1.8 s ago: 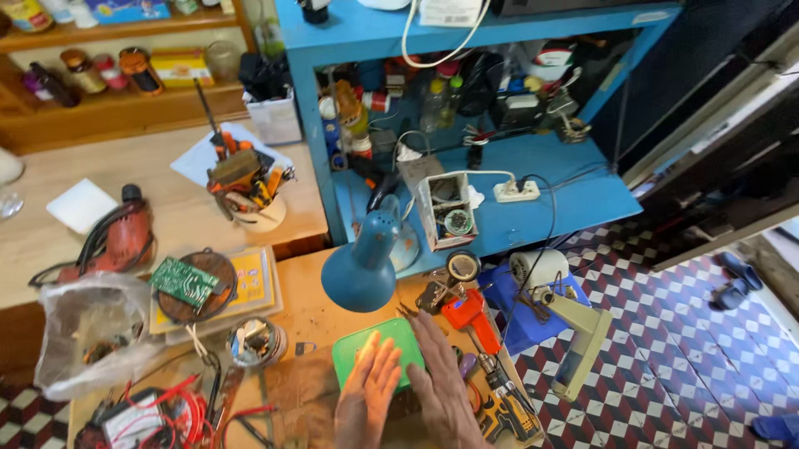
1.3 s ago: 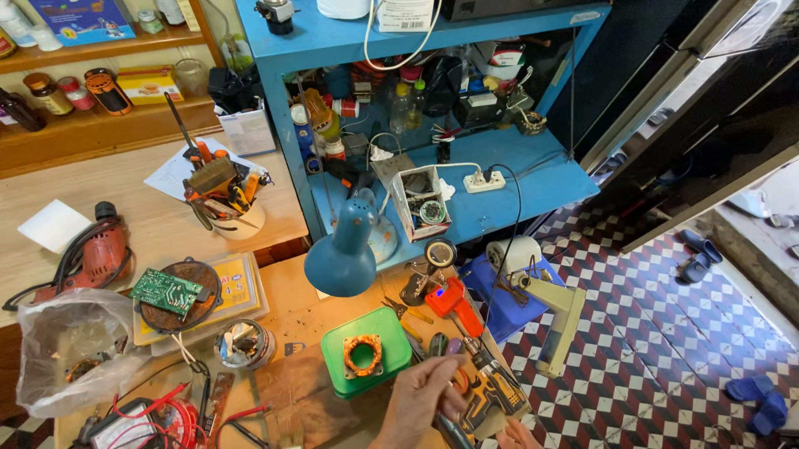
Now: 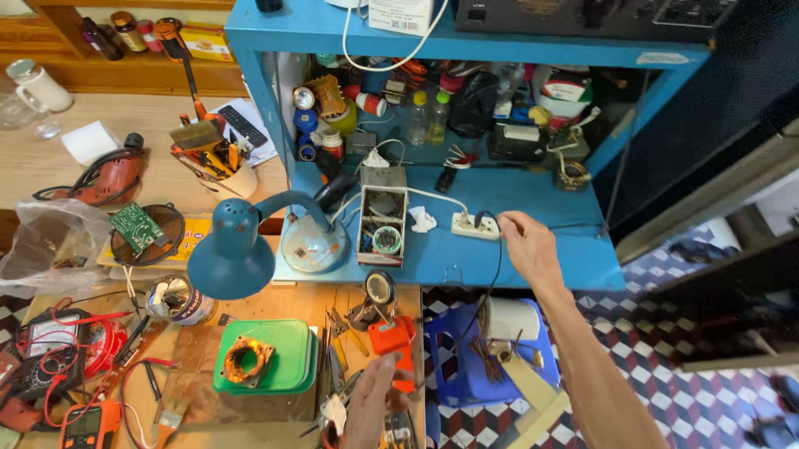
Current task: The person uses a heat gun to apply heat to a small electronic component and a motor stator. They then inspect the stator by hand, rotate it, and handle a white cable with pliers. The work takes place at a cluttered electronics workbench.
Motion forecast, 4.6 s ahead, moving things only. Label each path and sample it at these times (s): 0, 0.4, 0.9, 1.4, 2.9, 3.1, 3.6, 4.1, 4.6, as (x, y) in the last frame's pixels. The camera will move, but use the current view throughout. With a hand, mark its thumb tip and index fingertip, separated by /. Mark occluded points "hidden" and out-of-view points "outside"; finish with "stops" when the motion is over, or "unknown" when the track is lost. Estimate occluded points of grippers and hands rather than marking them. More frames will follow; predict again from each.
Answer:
short white cable: (458, 157) (449, 153) (471, 126) (376, 307) (216, 408) (162, 430) (113, 406) (159, 391) (160, 399)
left hand: (386, 363)/(399, 360) (404, 353)/(402, 352) (429, 310)/(431, 310) (351, 333)/(352, 313) outside outside (97, 356)/(124, 346) (122, 346)/(148, 331) (149, 355)/(173, 350)
right hand: (504, 223)/(500, 220) (455, 165)/(451, 160) (473, 146)/(472, 140) (406, 304)/(392, 317) (238, 409)/(236, 399) (190, 424)/(191, 416) outside outside (172, 403)/(190, 392)

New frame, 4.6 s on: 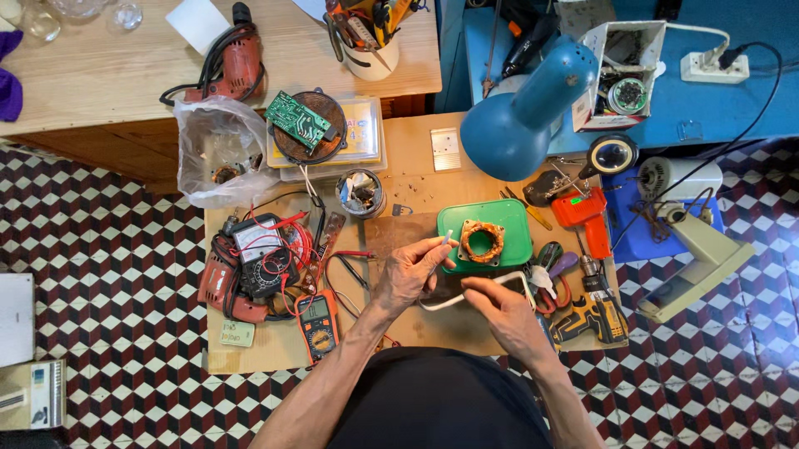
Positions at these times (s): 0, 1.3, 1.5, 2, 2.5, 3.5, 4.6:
short white cable: (468, 292) (512, 320) (521, 317) (515, 322) (404, 286) (444, 284) (421, 258)
green-handled utility knife: (546, 258) (546, 258) (546, 258) (546, 258) (546, 258) (547, 272) (506, 251)
left hand: (442, 250)/(453, 243) (514, 283)/(517, 294) (514, 283)/(521, 286) (501, 301)/(514, 288) (395, 294)/(394, 294) (419, 285)/(421, 285) (406, 244)/(407, 244)
right hand: (472, 294)/(467, 282) (562, 284)/(556, 288) (570, 279)/(563, 285) (544, 289)/(537, 297) (637, 266)/(609, 274) (579, 262)/(570, 260) (504, 254)/(488, 250)

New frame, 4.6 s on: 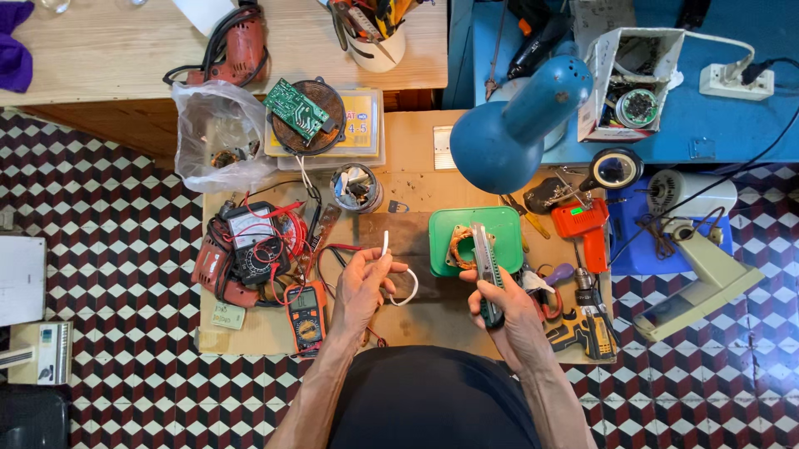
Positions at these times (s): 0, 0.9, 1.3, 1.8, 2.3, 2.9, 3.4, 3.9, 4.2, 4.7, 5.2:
green-handled utility knife: (487, 274) (480, 265) (483, 275) (458, 296) (422, 256) (416, 269) (415, 271) (426, 280) (424, 279) stops
left hand: (386, 257)/(389, 255) (397, 263)/(399, 259) (398, 266)/(400, 260) (384, 260)/(395, 253) (392, 242)/(402, 232) (394, 247)/(405, 239) stops
right hand: (484, 278)/(469, 270) (499, 259)/(474, 278) (498, 262)/(475, 282) (464, 294)/(449, 282) (415, 263)/(420, 232) (409, 265)/(416, 226) (408, 266)/(411, 229) (411, 263)/(412, 231) (412, 258)/(410, 235) (403, 268)/(411, 232) (405, 263)/(407, 231)

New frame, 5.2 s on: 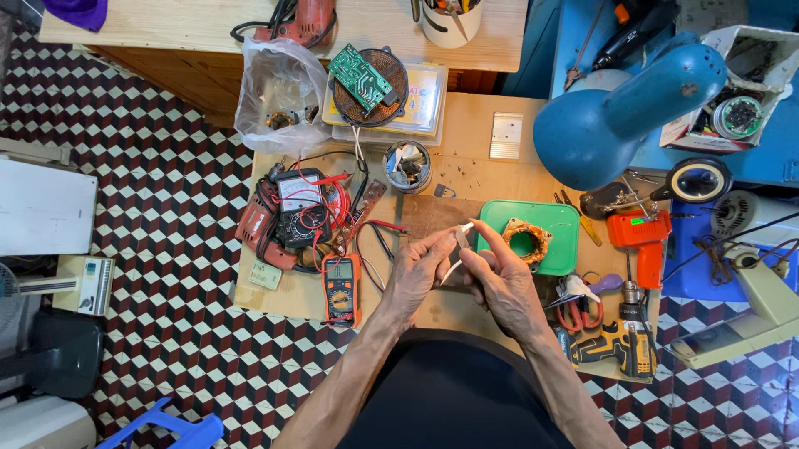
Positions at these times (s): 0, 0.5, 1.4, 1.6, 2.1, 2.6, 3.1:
short white cable: (452, 266) (458, 266) (459, 262) (459, 263) (457, 265) (450, 265) (416, 267)
green-handled utility knife: (478, 274) (479, 275) (482, 275) (482, 275) (483, 282) (483, 287) (461, 282)
left hand: (449, 237)/(464, 232) (450, 242)/(466, 231) (451, 248)/(466, 231) (451, 250)/(466, 233) (447, 253)/(462, 236) (439, 255)/(457, 238) (398, 265)/(420, 252)
right hand: (466, 256)/(469, 223) (466, 254)/(468, 225) (468, 255)/(465, 226) (467, 256)/(464, 227) (469, 255)/(464, 230) (469, 252)/(461, 234) (449, 233)/(435, 228)

